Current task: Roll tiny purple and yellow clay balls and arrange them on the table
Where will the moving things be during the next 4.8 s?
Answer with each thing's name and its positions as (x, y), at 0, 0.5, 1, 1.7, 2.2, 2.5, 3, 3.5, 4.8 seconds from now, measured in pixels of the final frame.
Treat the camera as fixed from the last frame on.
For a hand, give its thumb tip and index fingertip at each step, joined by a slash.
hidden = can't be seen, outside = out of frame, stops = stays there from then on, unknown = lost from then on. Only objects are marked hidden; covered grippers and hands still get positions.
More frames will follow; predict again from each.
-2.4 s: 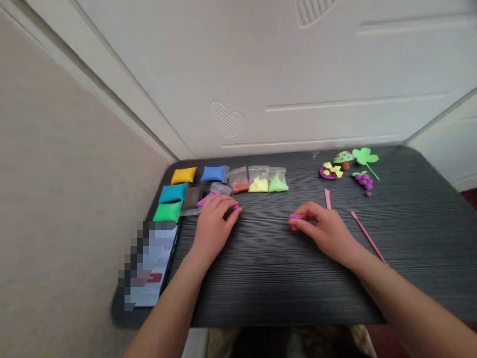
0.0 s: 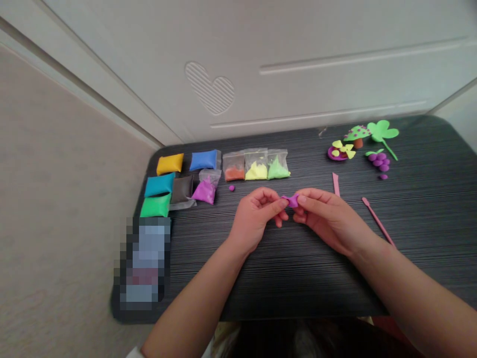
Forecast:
left hand: (287, 202)/(281, 202) (288, 205)/(291, 199) (289, 207)/(288, 201) (292, 209)/(291, 199) (286, 203)/(288, 205) (286, 200)/(289, 205) (287, 204)/(285, 201) (286, 202)/(288, 197) (288, 206)/(286, 213)
right hand: (299, 200)/(294, 202) (294, 205)/(297, 200) (295, 202)/(289, 201) (294, 204)/(297, 199) (293, 210)/(286, 196) (292, 209)/(287, 196) (294, 204)/(289, 205) (292, 205)/(297, 199) (300, 200)/(297, 202)

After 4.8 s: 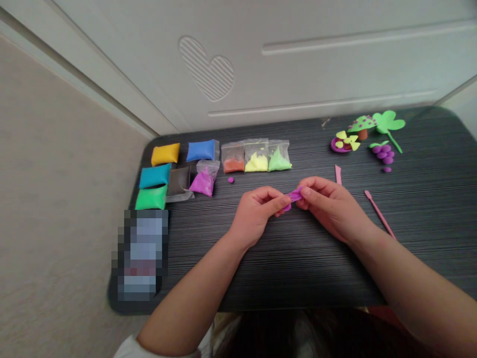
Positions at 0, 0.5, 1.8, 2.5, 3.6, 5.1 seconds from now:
purple clay piece: (294, 197) (292, 193) (267, 191) (263, 197) (264, 201) (279, 195)
left hand: (290, 198)/(288, 205) (290, 197)/(294, 190) (279, 186)/(278, 189) (267, 182)/(262, 199) (265, 179)/(276, 196) (288, 202)/(278, 191)

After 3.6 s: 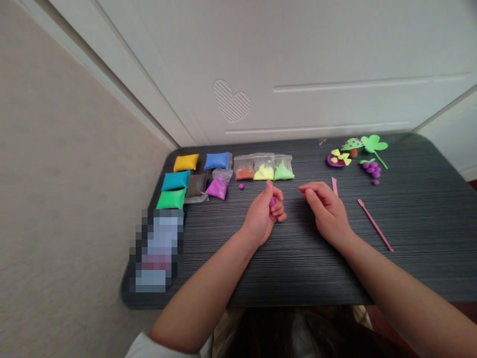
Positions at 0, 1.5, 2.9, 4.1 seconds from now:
purple clay piece: (272, 202) (284, 197) (272, 191) (276, 192)
left hand: (274, 183)/(282, 198) (292, 202)/(283, 194) (271, 180)/(279, 195) (278, 187)/(283, 183)

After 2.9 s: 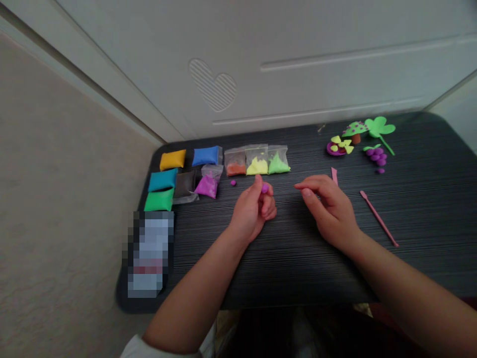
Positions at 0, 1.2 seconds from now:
left hand: (263, 176)/(272, 193) (271, 184)/(277, 179)

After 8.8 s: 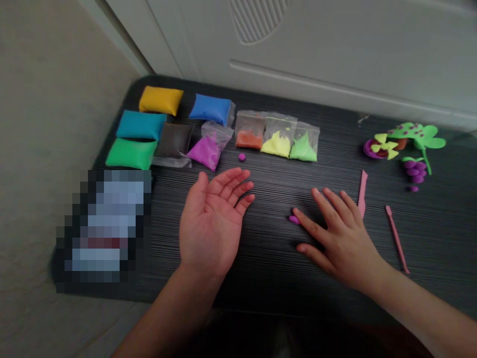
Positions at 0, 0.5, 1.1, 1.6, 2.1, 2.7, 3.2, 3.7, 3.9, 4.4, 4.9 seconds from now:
purple clay piece: (294, 219) (293, 223) (298, 199) (297, 219) (298, 223) hidden hidden (287, 244) (289, 247) hidden hidden
left hand: (206, 174)/(239, 171) (215, 175)/(241, 176) (214, 183)/(231, 183) (215, 184)/(227, 184) (217, 183)/(230, 183) (207, 183)/(218, 184) (204, 183)/(216, 185) (202, 183)/(215, 185) (202, 182)/(215, 184) (201, 184)/(215, 184) (206, 182)/(218, 184)
right hand: (301, 248)/(295, 215) (309, 233)/(298, 222) (301, 206)/(288, 198) (306, 227)/(293, 215) (283, 169)/(280, 158) (267, 188)/(265, 173) (271, 186)/(269, 168) (276, 188)/(263, 176) (282, 189)/(270, 174) (265, 193)/(257, 179) (260, 181)/(258, 165)

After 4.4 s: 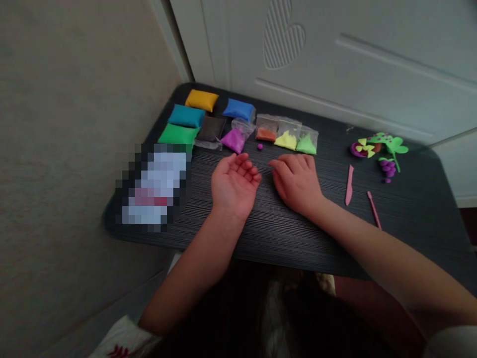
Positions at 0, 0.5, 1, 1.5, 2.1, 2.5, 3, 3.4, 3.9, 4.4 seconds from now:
purple clay piece: hidden hidden hidden hidden (277, 185) (275, 184) (277, 183) (296, 167) (305, 170) (327, 175)
left hand: (237, 155)/(246, 157) (239, 155)/(247, 157) (240, 155)/(249, 158) (239, 156)/(249, 158) (239, 155)/(248, 158) (240, 155)/(248, 158) (241, 154)/(250, 157) (278, 165)/(281, 160) (298, 174)/(305, 173) (320, 183)/(329, 178)
right hand: (278, 170)/(271, 162) (274, 163)/(272, 152) (271, 159)/(269, 147) (270, 156)/(268, 143) (270, 153)/(266, 138) (269, 153)/(265, 136) (266, 148)/(264, 134) (322, 151)/(313, 148) (311, 177)/(306, 175) (325, 186)/(321, 181)

